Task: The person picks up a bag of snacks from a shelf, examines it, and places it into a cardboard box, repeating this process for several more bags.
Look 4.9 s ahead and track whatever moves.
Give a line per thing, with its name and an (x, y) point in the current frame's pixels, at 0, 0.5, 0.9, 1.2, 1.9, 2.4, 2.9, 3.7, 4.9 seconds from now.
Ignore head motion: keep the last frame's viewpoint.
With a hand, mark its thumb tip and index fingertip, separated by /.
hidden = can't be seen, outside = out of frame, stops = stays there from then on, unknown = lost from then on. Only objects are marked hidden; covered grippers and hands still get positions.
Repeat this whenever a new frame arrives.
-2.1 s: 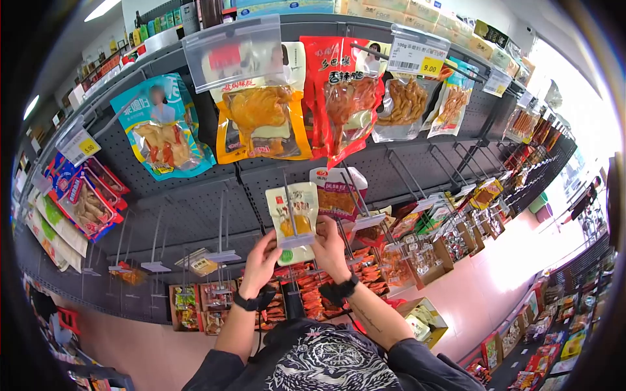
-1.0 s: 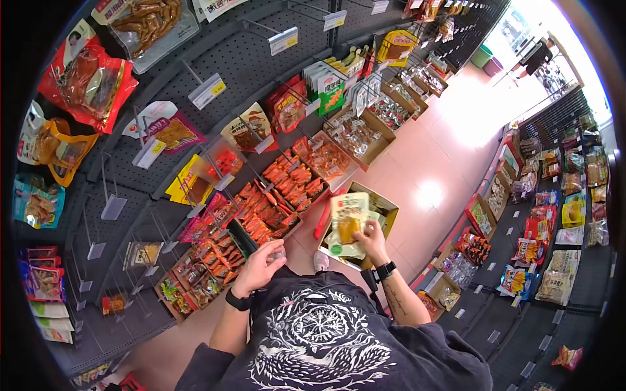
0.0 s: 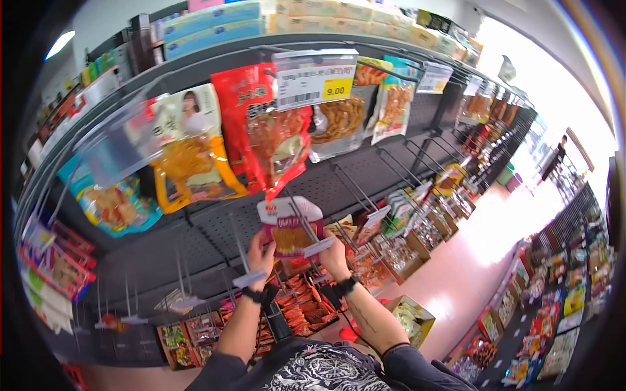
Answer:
purple and white snack bag: (291, 228) (315, 278) (373, 320) (398, 335) (384, 331) (382, 330) (384, 337) (315, 273) (336, 265)
left hand: (273, 243)/(266, 231) (291, 294)/(293, 284) (340, 331)/(342, 323) outside/(435, 388) unknown
right hand: (314, 242)/(318, 234) (349, 281)/(350, 271) (394, 323)/(393, 315) (409, 340)/(414, 333) (396, 334)/(401, 329) (386, 330)/(387, 330) (403, 341)/(399, 340) (335, 247)/(333, 244) (358, 238)/(356, 236)

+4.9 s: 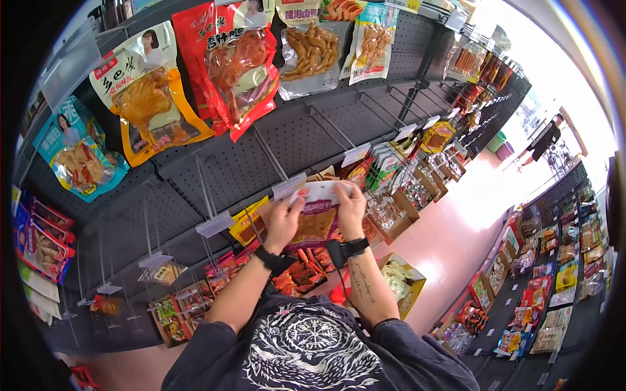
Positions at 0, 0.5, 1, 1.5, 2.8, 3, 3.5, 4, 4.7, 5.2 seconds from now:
purple and white snack bag: (315, 215) (343, 184) (341, 183) (335, 168) (309, 140) stops
cream chicken snack pouch: hidden hidden hidden hidden (388, 289) (402, 275) (303, 245) (284, 204) (278, 207) (283, 195)
left hand: (302, 199)/(307, 196) (328, 170)/(332, 170) (326, 171)/(328, 169) (314, 151)/(317, 158) (358, 305)/(356, 300) (373, 297)/(368, 286) (293, 244)/(297, 235) (272, 212)/(280, 206) (269, 219)/(274, 208) (267, 201)/(274, 189)
right hand: (338, 185)/(336, 183) (367, 154)/(364, 151) (359, 151)/(358, 146) (353, 137)/(354, 131) (391, 297)/(392, 298) (417, 291)/(411, 286) (333, 268)/(341, 238) (282, 222)/(283, 198) (276, 226)/(281, 200) (277, 213)/(278, 185)

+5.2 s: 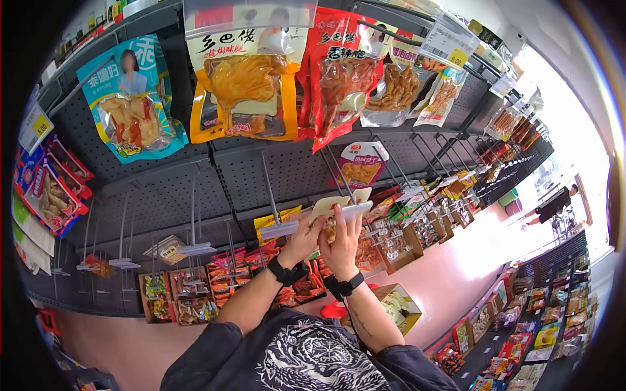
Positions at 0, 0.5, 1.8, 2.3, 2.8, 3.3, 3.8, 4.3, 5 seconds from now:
cream chicken snack pouch: (335, 213) (337, 210) (312, 174) stops
cream chicken snack pouch: hidden hidden (390, 317) (376, 316) (397, 309) (352, 266) (326, 244) (337, 225) (334, 214)
left hand: (324, 216)/(331, 206) (328, 216)/(334, 209) (333, 298)/(334, 296) (339, 336)/(338, 333) (355, 321)/(356, 318) (341, 276)/(343, 264) (319, 261)/(317, 243) (327, 244)/(326, 226) (323, 238)/(323, 223)
right hand: (327, 229)/(339, 204) (325, 228)/(335, 205) (389, 323)/(392, 319) (363, 318)/(365, 320) (408, 310)/(405, 310) (368, 271)/(370, 260) (329, 263)/(338, 239) (337, 242)/(349, 219) (322, 232)/(338, 210)

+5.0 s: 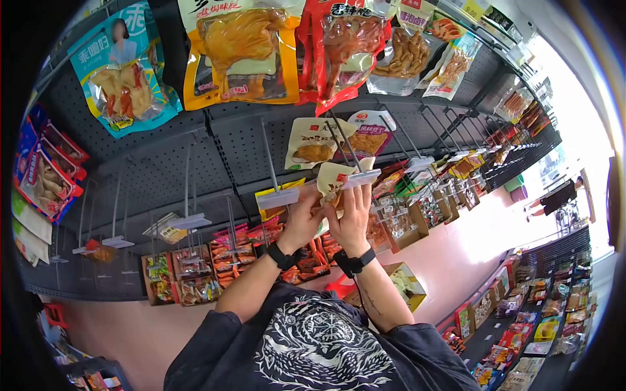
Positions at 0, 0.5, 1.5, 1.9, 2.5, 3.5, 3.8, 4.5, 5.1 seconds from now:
cream chicken snack pouch: (338, 186) (343, 182) (317, 145) (317, 145) (317, 145) (317, 145) (317, 145) hidden hidden
cream chicken snack pouch: hidden hidden hidden (388, 299) (397, 296) (340, 196) (334, 184) (318, 148) (318, 148)
left hand: (327, 211)/(327, 194) (325, 207)/(324, 186) (297, 210)/(291, 198) (348, 311)/(346, 307) (363, 307)/(360, 299) (329, 219)/(333, 200) (321, 203)/(327, 186) (309, 236)/(306, 219) (343, 308)/(342, 303)
right hand: (326, 204)/(343, 180) (326, 202)/(346, 178) (377, 286)/(378, 279) (377, 302)/(381, 301) (415, 299)/(415, 298) (324, 219)/(346, 190) (324, 205)/(339, 177) (334, 198)/(332, 183) (386, 307)/(397, 300)

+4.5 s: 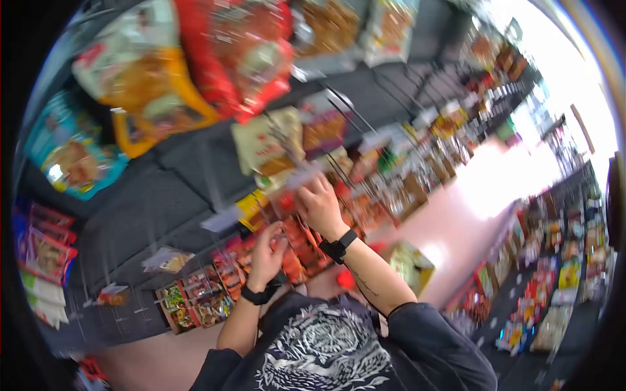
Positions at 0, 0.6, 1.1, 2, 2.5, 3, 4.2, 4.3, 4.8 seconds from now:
cream chicken snack pouch: hidden (394, 282) (387, 279) (249, 230) (240, 218) (222, 177) (223, 169) stops
cream chicken snack pouch: hidden hidden hidden hidden hidden hidden (395, 277) (397, 274) (369, 255)
left hand: (285, 240)/(279, 223) (344, 301)/(343, 296) (343, 311)/(341, 306) (243, 254)/(237, 243) (231, 241)/(225, 227) (210, 193)/(207, 185) (346, 312)/(345, 306) (352, 309)/(351, 302) (367, 264)/(366, 255)
right hand: (299, 197)/(292, 182) (397, 287)/(408, 277) (399, 273)/(390, 272) (249, 260)/(247, 230) (226, 240)/(224, 217) (224, 207)/(217, 179) (386, 285)/(403, 276) (388, 283)/(404, 275) (367, 292)/(376, 261)

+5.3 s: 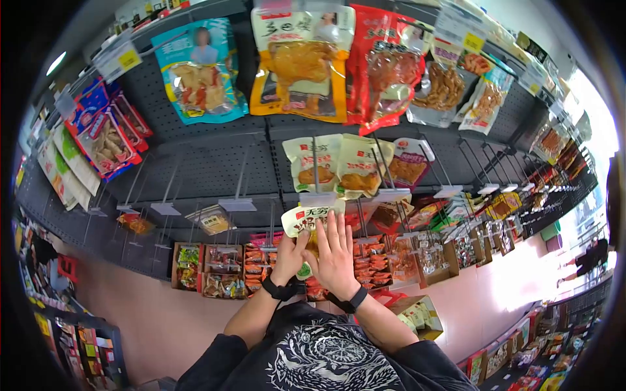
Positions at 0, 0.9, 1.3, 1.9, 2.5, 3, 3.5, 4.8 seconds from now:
cream chicken snack pouch: (309, 231) (313, 212) (311, 157) (313, 167) stops
cream chicken snack pouch: hidden hidden hidden (403, 331) (402, 329) (375, 277) (255, 233) (245, 218)
left hand: (305, 231)/(309, 221) (305, 210)/(306, 195) (300, 169)/(301, 158) (381, 325)/(383, 320) (374, 333)/(375, 328) (374, 291)/(377, 279) (251, 234)/(254, 230) (244, 218)/(249, 213)
right hand: (305, 252)/(320, 221) (307, 215)/(314, 196) (305, 180)/(312, 155) (398, 338)/(406, 335) (394, 333)/(411, 329) (373, 302)/(394, 270) (261, 254)/(261, 223) (248, 227)/(246, 209)

